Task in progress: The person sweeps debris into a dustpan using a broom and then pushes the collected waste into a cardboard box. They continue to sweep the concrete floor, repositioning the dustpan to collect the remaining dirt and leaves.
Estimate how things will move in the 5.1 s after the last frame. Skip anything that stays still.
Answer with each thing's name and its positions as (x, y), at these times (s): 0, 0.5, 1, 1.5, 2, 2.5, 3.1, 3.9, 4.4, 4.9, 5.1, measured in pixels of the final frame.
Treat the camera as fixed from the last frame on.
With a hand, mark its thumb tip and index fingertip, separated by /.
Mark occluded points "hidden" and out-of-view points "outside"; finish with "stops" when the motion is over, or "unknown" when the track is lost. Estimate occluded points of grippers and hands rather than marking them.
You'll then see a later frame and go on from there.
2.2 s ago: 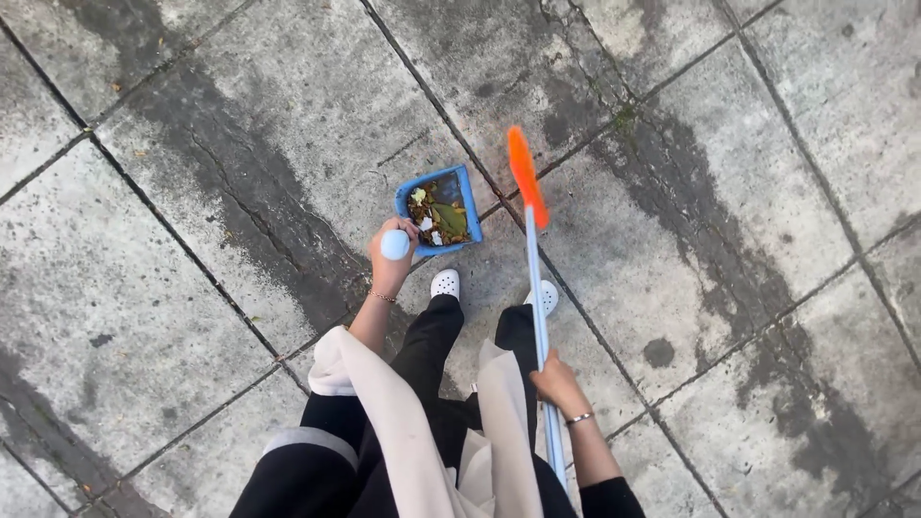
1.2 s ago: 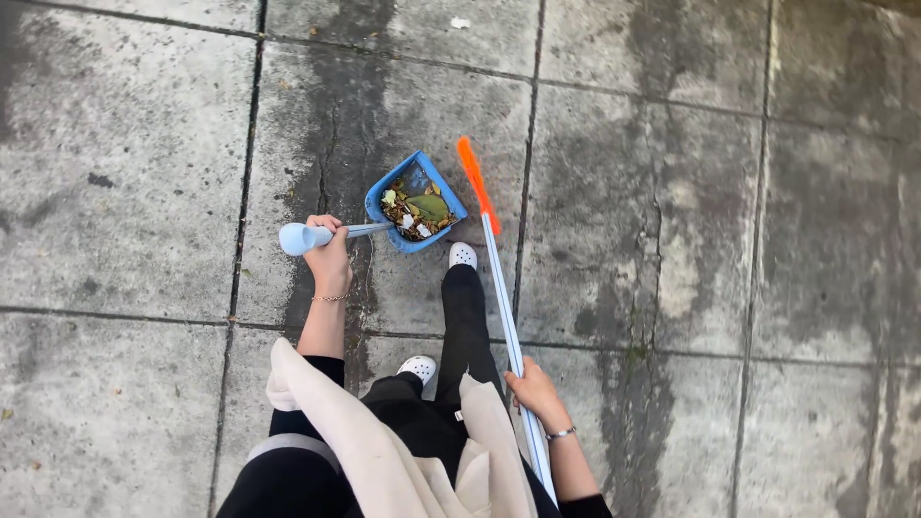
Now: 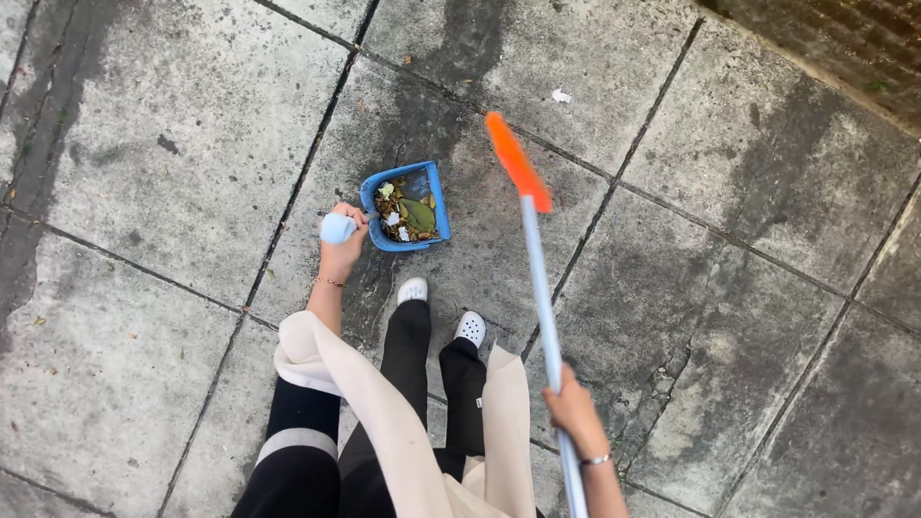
blue long-handled dustpan: (403, 209) (372, 191) (374, 188) (380, 194) (379, 182) (467, 81) (551, 16) (520, 44) (445, 84) (424, 75) (421, 71)
orange broom with pale blue handle: (540, 281) (434, 271) (522, 280) (517, 273) (440, 249) (641, 160) (616, 132) (582, 150) (630, 67) (558, 97) (595, 49)
white paper scrap: (561, 96) (561, 96) (561, 96) (561, 96) (561, 96) (561, 96) (569, 78) hidden hidden hidden hidden
left hand: (366, 225)/(358, 224) (351, 208)/(341, 206) (348, 203)/(338, 200) (355, 203)/(346, 199) (342, 165)/(330, 160) (430, 66)/(419, 61) (526, 12)/(519, 5) (485, 64)/(481, 64) (399, 113)/(388, 114) (389, 103)/(379, 104) (394, 99)/(387, 98)
right hand: (544, 387)/(557, 363) (443, 367)/(451, 350) (511, 338)/(526, 329) (506, 368)/(523, 353) (450, 376)/(460, 348) (615, 234)/(622, 232) (635, 218)/(637, 206) (630, 237)/(627, 211) (633, 125)/(643, 114) (649, 170)/(628, 140) (626, 107)/(624, 87)

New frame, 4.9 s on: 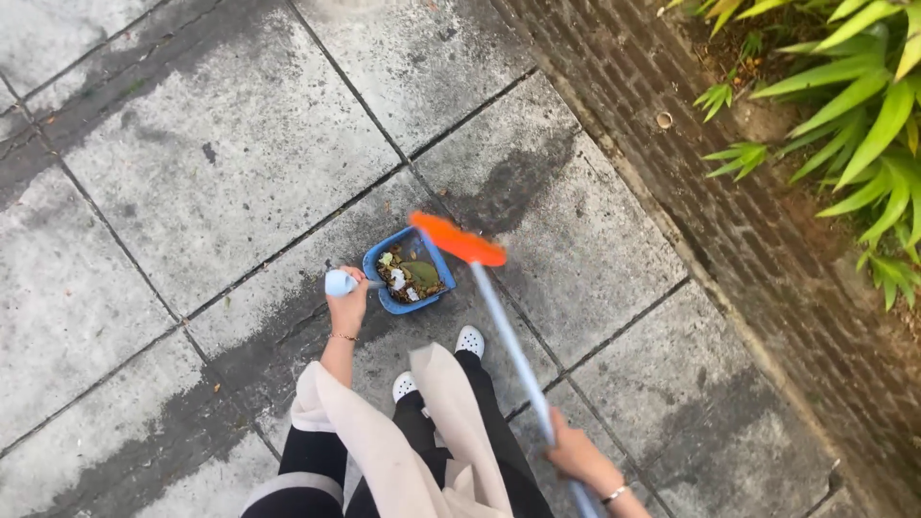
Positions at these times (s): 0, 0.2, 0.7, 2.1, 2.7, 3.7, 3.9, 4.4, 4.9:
blue long-handled dustpan: (407, 272) (406, 270) (400, 270) (313, 213) (297, 199) (255, 152) (248, 146) (250, 142) (241, 151)
orange broom with pale blue handle: (508, 338) (562, 303) (503, 324) (420, 264) (445, 241) (419, 174) (444, 125) (397, 160) (395, 154)
left hand: (367, 280)/(357, 280) (373, 280)/(366, 280) (364, 282)/(354, 283) (283, 230)/(273, 232) (275, 213)/(264, 214) (254, 140)/(247, 143) (268, 130)/(265, 129) (246, 138)/(235, 133) (230, 166)/(219, 167)
right hand: (546, 449)/(546, 406) (565, 364)/(572, 344) (555, 428)/(549, 386) (469, 330)/(470, 299) (481, 291)/(480, 275) (483, 214)/(469, 192) (497, 169)/(491, 149) (465, 195)/(452, 176) (438, 191)/(435, 166)

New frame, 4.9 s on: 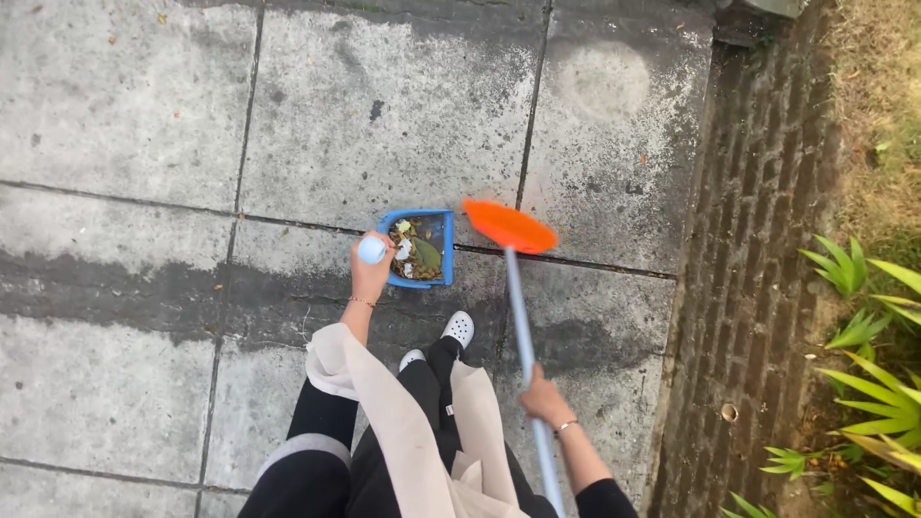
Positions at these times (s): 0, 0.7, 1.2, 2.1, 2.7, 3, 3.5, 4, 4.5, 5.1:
blue long-handled dustpan: (416, 249) (410, 209) (439, 77) outside outside outside outside outside outside outside
orange broom with pale blue handle: (521, 324) (517, 245) (542, 125) outside outside outside outside outside outside outside
left hand: (397, 251)/(389, 250) (326, 209)/(305, 211) (369, 52)/(355, 47) outside outside outside outside outside outside outside
right hand: (527, 395)/(541, 364) (541, 317)/(530, 326) (543, 162)/(539, 170) outside outside outside outside outside outside outside

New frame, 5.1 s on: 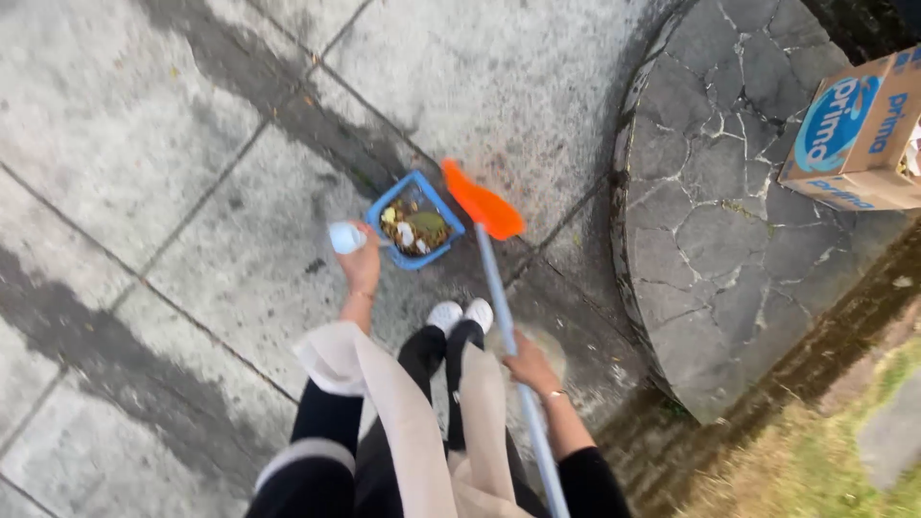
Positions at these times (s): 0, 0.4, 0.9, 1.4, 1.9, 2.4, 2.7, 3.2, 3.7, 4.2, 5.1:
blue long-handled dustpan: (412, 222) (420, 238) (399, 239) (287, 199) (254, 187) (236, 186) (192, 147) (113, 73) (104, 82) (78, 80) (77, 73)
orange broom with pale blue handle: (498, 299) (534, 293) (487, 278) (476, 212) (412, 184) (319, 209) (359, 100) (336, 70) (276, 2) (181, 79) (260, 72)
left hand: (376, 239)/(365, 238) (369, 258)/(358, 261) (338, 263)/(328, 267) (239, 229)/(225, 232) (216, 201)/(202, 201) (181, 211)/(163, 211) (126, 193)/(103, 197) (71, 118)/(50, 117) (93, 115)/(75, 114) (65, 103)/(47, 102) (60, 93)/(43, 91)
right hand: (506, 358)/(514, 327) (546, 377)/(554, 339) (528, 366)/(528, 328) (489, 255)/(493, 232) (448, 253)/(451, 218) (380, 278)/(371, 244) (391, 155)/(400, 126) (369, 104)/(367, 82) (332, 51)/(324, 35) (252, 135)/(248, 105) (283, 134)/(295, 105)

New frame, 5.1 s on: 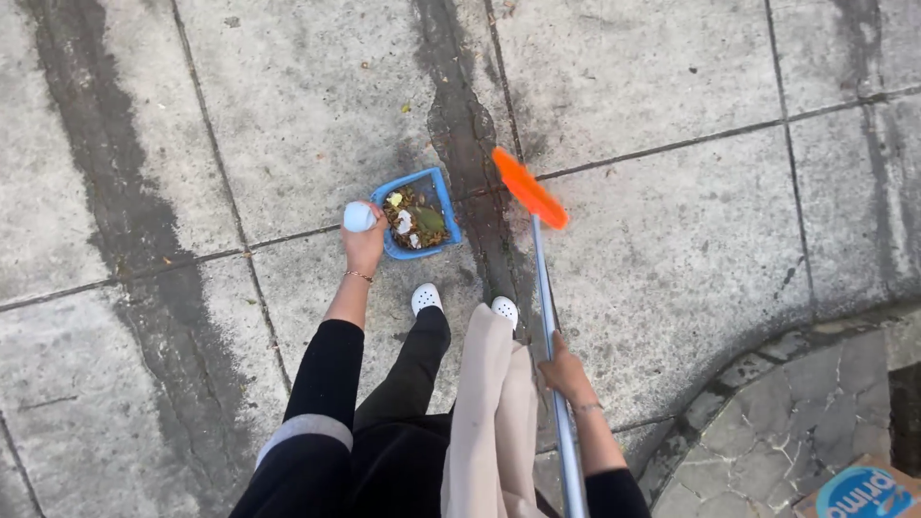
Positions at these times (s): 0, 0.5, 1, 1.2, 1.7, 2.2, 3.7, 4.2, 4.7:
blue long-handled dustpan: (414, 214) (408, 220) (415, 233) (409, 219) (383, 140) (396, 76) (377, 81) (364, 80) (377, 86)
orange broom with pale blue handle: (545, 288) (491, 276) (477, 296) (498, 261) (584, 167) (500, 171) (467, 160) (453, 161) (489, 144)
left hand: (387, 218)/(379, 216) (379, 223)/(369, 218) (379, 218)/(369, 215) (349, 197)/(339, 196) (316, 145)/(293, 149) (348, 76)/(339, 70) (340, 86)/(331, 79) (330, 87)/(320, 80) (332, 80)/(324, 76)
right hand: (539, 366)/(555, 333) (518, 387)/(527, 361) (519, 352)/(510, 342) (540, 331)/(523, 323) (584, 217)/(600, 194) (545, 194)/(550, 184) (519, 224)/(510, 203) (511, 226)/(506, 194) (526, 200)/(525, 170)

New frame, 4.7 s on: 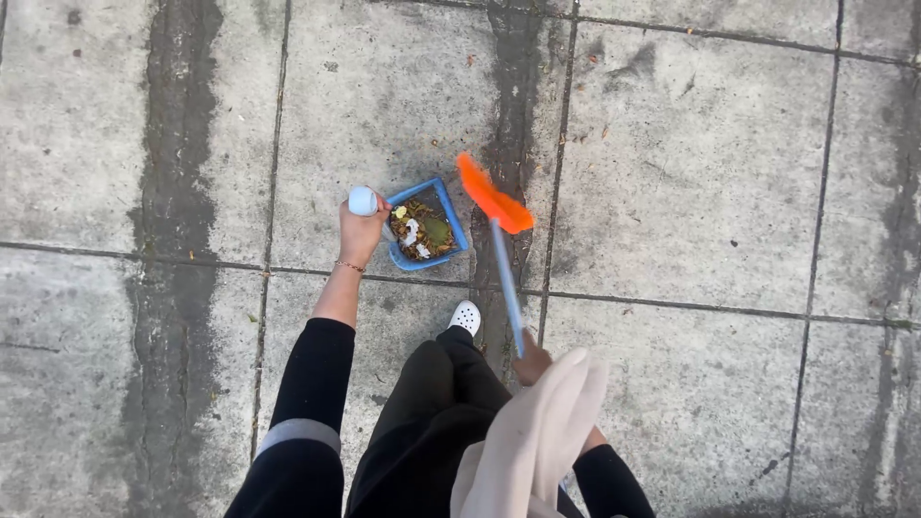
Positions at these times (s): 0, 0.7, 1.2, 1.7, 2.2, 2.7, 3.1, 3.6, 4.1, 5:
blue long-handled dustpan: (423, 226) (396, 142) (370, 72) (348, 61) (340, 90) (332, 88) (340, 102) (452, 49) outside outside
orange broom with pale blue handle: (509, 291) (579, 241) (499, 204) (415, 186) (473, 204) (456, 182) (419, 199) (573, 215) (671, 188) (590, 140)
left hand: (385, 208)/(379, 206) (312, 140)/(296, 130) (324, 70)/(314, 60) (313, 48)/(303, 38) (293, 75)/(280, 65) (290, 83)/(278, 75) (303, 80)/(291, 69) (411, 23)/(402, 9) outside outside
right hand: (525, 359)/(535, 326) (568, 295)/(584, 269) (513, 284)/(532, 258) (431, 268)/(442, 237) (480, 251)/(484, 247) (431, 260)/(448, 237) (451, 272)/(471, 247) (545, 268)/(570, 255) (639, 220)/(659, 218) (582, 196)/(587, 197)

